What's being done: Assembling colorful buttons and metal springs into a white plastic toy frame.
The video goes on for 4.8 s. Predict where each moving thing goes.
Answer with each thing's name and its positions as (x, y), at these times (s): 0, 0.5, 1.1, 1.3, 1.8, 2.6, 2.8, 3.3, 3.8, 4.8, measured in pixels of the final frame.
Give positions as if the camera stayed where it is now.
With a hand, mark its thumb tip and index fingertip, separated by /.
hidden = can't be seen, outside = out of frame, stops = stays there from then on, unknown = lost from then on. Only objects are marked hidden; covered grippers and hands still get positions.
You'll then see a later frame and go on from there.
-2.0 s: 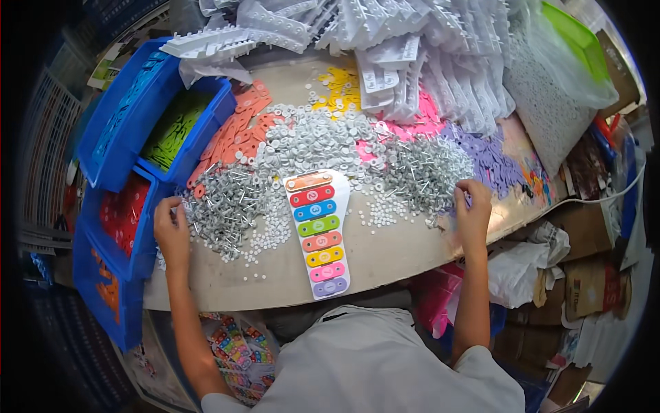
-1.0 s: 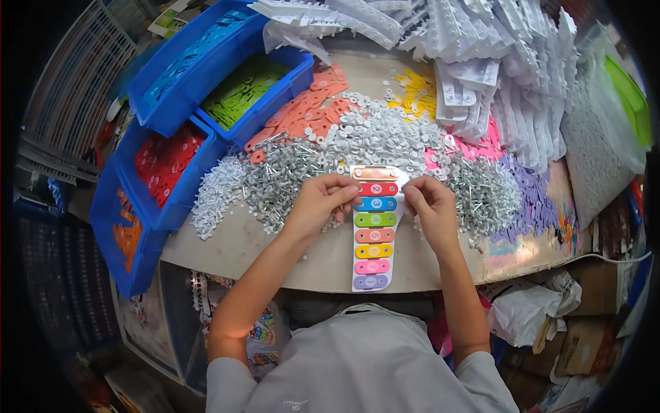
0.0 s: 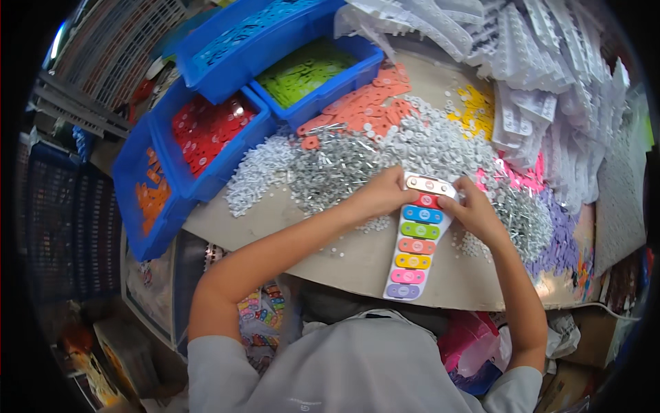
left hand: (418, 194)/(404, 190) (290, 172)/(288, 169) (268, 179)/(271, 179) (294, 191)/(298, 187) (358, 223)/(360, 221) (405, 206)/(406, 207) (410, 207)/(400, 195) (418, 210)/(403, 197) (405, 207)/(393, 188) (301, 201)/(299, 192)
right hand: (440, 199)/(453, 190) (543, 237)/(543, 237) (533, 244)/(533, 249) (536, 246)/(534, 251) (527, 245)/(529, 246) (439, 217)/(445, 216) (439, 215)/(455, 206) (432, 214)/(446, 192) (449, 214)/(464, 192) (548, 244)/(548, 245)

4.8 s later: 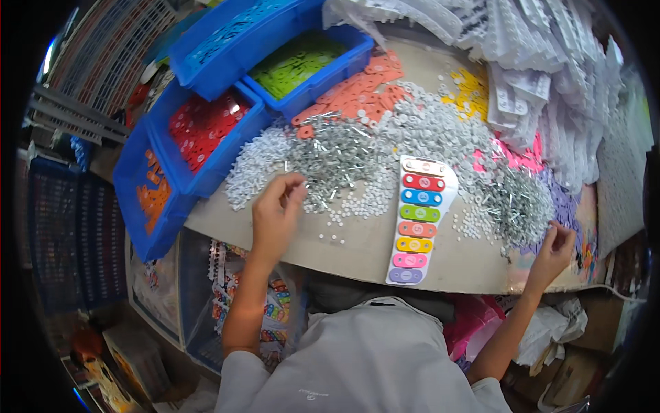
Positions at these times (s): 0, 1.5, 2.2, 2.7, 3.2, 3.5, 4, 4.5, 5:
left hand: (301, 189)/(298, 181) (417, 210)/(405, 199) (279, 172)/(273, 167) (285, 178)/(283, 171) (391, 228)/(396, 225) (399, 226)/(403, 226) (405, 226)/(393, 207) (423, 229)/(419, 200) (360, 202)/(358, 188)
right hand: (552, 226)/(552, 227) (435, 210)/(435, 213) (542, 234)/(545, 232) (542, 230)/(543, 235) (470, 231)/(467, 237) (441, 229)/(440, 236) (436, 227)/(438, 233) (430, 228)/(429, 240) (491, 223)/(489, 223)

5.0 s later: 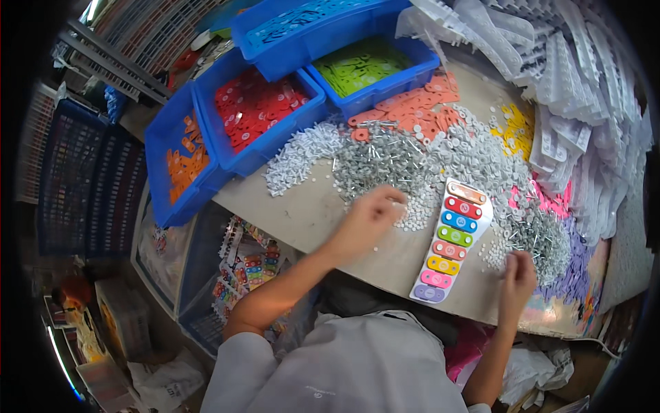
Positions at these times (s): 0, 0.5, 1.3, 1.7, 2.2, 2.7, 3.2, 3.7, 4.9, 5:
left hand: (398, 213)/(398, 199) (323, 160)/(323, 156) (360, 209)/(361, 202) (421, 260)/(424, 258) (429, 259)/(431, 258) (434, 263)/(425, 236) (439, 261)/(432, 235) (334, 158)/(331, 156) (367, 217)/(370, 211) (396, 252)/(401, 246)
right hand: (512, 257)/(509, 257) (550, 266)/(553, 265) (541, 268)/(541, 263) (466, 267)/(465, 266) (455, 267)/(458, 269) (450, 268)/(453, 262) (450, 262)/(449, 258) (479, 262)/(477, 259) (519, 281)/(522, 279) (483, 280)/(487, 279)

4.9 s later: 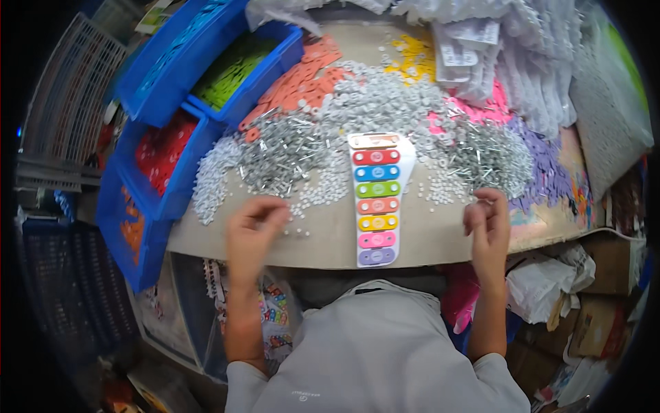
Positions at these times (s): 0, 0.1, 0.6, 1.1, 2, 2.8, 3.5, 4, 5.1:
white toy xylophone with rainbow keys: (377, 198) (377, 198) (377, 198) (373, 199) (381, 197) (381, 197) (381, 197) (380, 195) (254, 303)
left hand: (281, 211)/(281, 205) (323, 232)/(326, 224) (360, 242)/(359, 233) (367, 241)/(357, 218) (264, 228)/(265, 227) (219, 203)/(216, 200) (367, 264)/(369, 258) (376, 254)/(355, 228) (259, 298)/(263, 294)
right hand: (476, 206)/(479, 204) (433, 221)/(437, 219) (391, 239)/(397, 238) (381, 238)/(387, 246) (512, 202)/(511, 194) (453, 221)/(457, 224) (394, 254)/(402, 251) (393, 251)/(400, 239) (317, 312)/(304, 308)

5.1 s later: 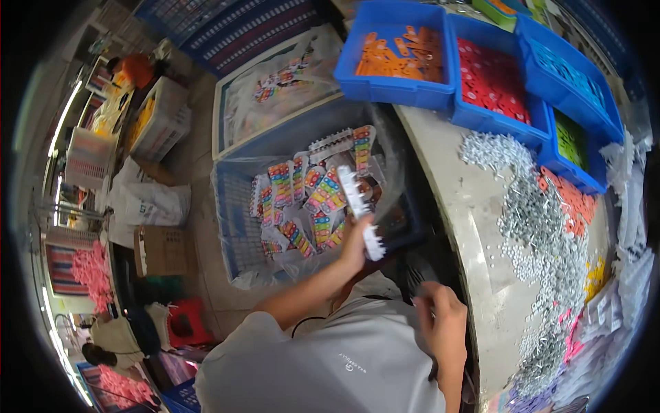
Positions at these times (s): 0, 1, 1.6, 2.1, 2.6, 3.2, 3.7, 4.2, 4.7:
bare white plastic xylophone frame: hidden hidden (635, 170) (637, 162) (577, 314) (512, 315) (524, 318) stops
left hand: (371, 217)/(370, 216) (401, 196)/(402, 191) (488, 285)/(496, 282) (487, 281)/(493, 279) (488, 294)/(502, 271) (478, 328)/(503, 311) (529, 248)/(535, 246) (529, 244)/(536, 241) (537, 284)/(541, 277)
right hand: (422, 301)/(427, 290) (448, 296)/(452, 294) (597, 270)/(605, 266) (627, 171)/(633, 177) (599, 321)/(600, 316) (531, 345)/(536, 342) (532, 353)/(536, 352) (538, 318)/(545, 312) (538, 299)/(546, 295)

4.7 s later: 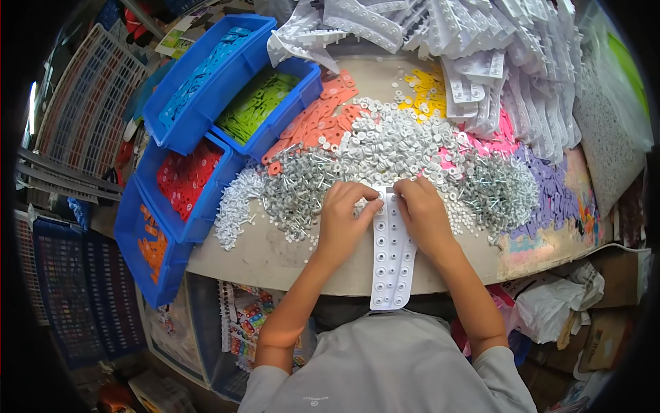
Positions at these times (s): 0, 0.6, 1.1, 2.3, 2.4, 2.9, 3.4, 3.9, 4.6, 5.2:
left hand: (376, 203)/(371, 197) (395, 207)/(390, 202) (335, 205)/(331, 203) (337, 207)/(338, 196) (346, 212)/(348, 200) (389, 236)/(385, 229) (370, 238)/(372, 232) (324, 216)/(325, 207) (391, 270)/(389, 264) (380, 267)/(379, 255)
right hand: (402, 199)/(399, 190) (415, 208)/(412, 196) (415, 209)/(414, 195) (412, 227)/(410, 217) (405, 227)/(405, 217) (409, 228)/(404, 220) (468, 206)/(467, 199) (471, 207)/(468, 200) (403, 258)/(402, 253) (412, 257)/(406, 249)

